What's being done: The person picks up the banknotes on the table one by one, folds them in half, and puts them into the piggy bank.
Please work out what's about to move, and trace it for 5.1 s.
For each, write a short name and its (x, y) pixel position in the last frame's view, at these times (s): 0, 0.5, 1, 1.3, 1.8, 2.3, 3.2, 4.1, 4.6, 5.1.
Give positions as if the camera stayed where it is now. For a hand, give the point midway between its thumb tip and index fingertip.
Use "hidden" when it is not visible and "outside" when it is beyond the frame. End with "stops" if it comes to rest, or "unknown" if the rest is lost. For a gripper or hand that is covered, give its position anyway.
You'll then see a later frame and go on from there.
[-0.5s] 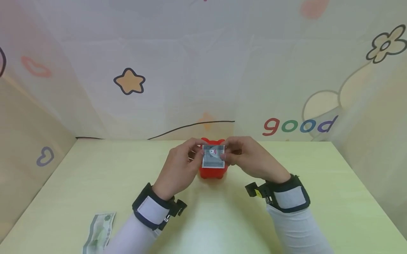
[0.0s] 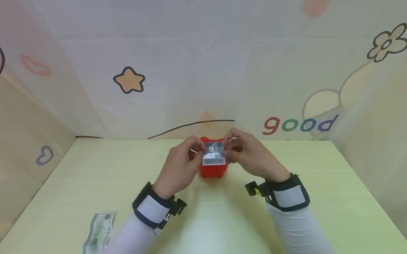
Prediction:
left hand: (207, 150) (207, 150) (207, 147) (208, 152) (209, 152) (210, 152) (210, 154) (210, 154) (209, 153) (214, 155)
right hand: (225, 148) (225, 149) (223, 147) (223, 151) (222, 151) (221, 151) (220, 151) (218, 154) stops

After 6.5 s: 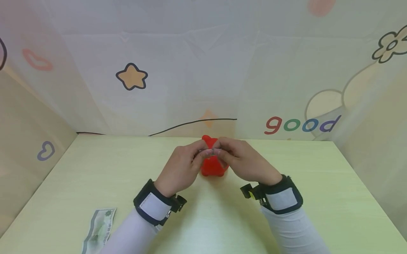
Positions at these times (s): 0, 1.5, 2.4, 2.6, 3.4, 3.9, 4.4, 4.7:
blue-gray banknote: (213, 151) (214, 149) (220, 137) (223, 137) (222, 143) (221, 145) stops
left hand: (212, 155) (216, 153) (213, 147) (218, 154) (226, 166) stops
right hand: (216, 154) (217, 150) (227, 133) (229, 132) (226, 139) (225, 140) (224, 142) (219, 143)

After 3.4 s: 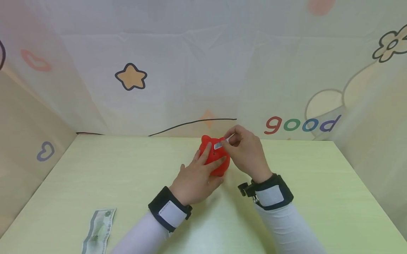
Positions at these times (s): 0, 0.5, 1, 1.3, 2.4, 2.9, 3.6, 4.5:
right hand: (225, 139) (225, 141) (224, 142) (218, 143) (218, 147) stops

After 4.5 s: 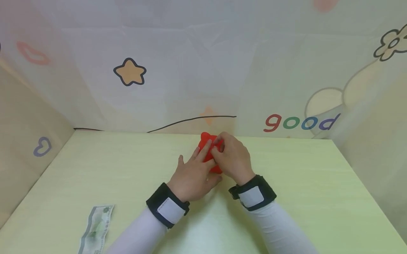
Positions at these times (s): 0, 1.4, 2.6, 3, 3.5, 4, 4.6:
green and white banknote: (97, 229) (97, 229) (97, 229) (103, 232) (106, 226) (107, 226) (113, 218)
left hand: (222, 166) (184, 200) (105, 215) (111, 212) (107, 207) (110, 203) (112, 196)
right hand: (217, 146) (172, 182) (123, 220) (119, 220) (117, 223) (118, 224) (130, 210)

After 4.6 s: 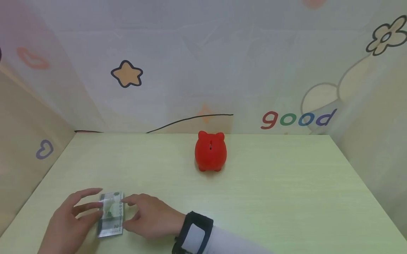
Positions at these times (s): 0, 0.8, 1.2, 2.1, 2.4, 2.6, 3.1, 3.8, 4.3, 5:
green and white banknote: (111, 214) (163, 167) (191, 149) (216, 133) (215, 133) (215, 133) (214, 138) (213, 141) (216, 139) (214, 138)
left hand: (112, 195) (159, 157) (185, 142) (209, 130) (208, 131) (208, 131) (207, 132) (208, 132) (210, 134) (210, 135)
right hand: (130, 208) (173, 160) (198, 143) (227, 131) (228, 131) (228, 127) (225, 130) (221, 131) stops

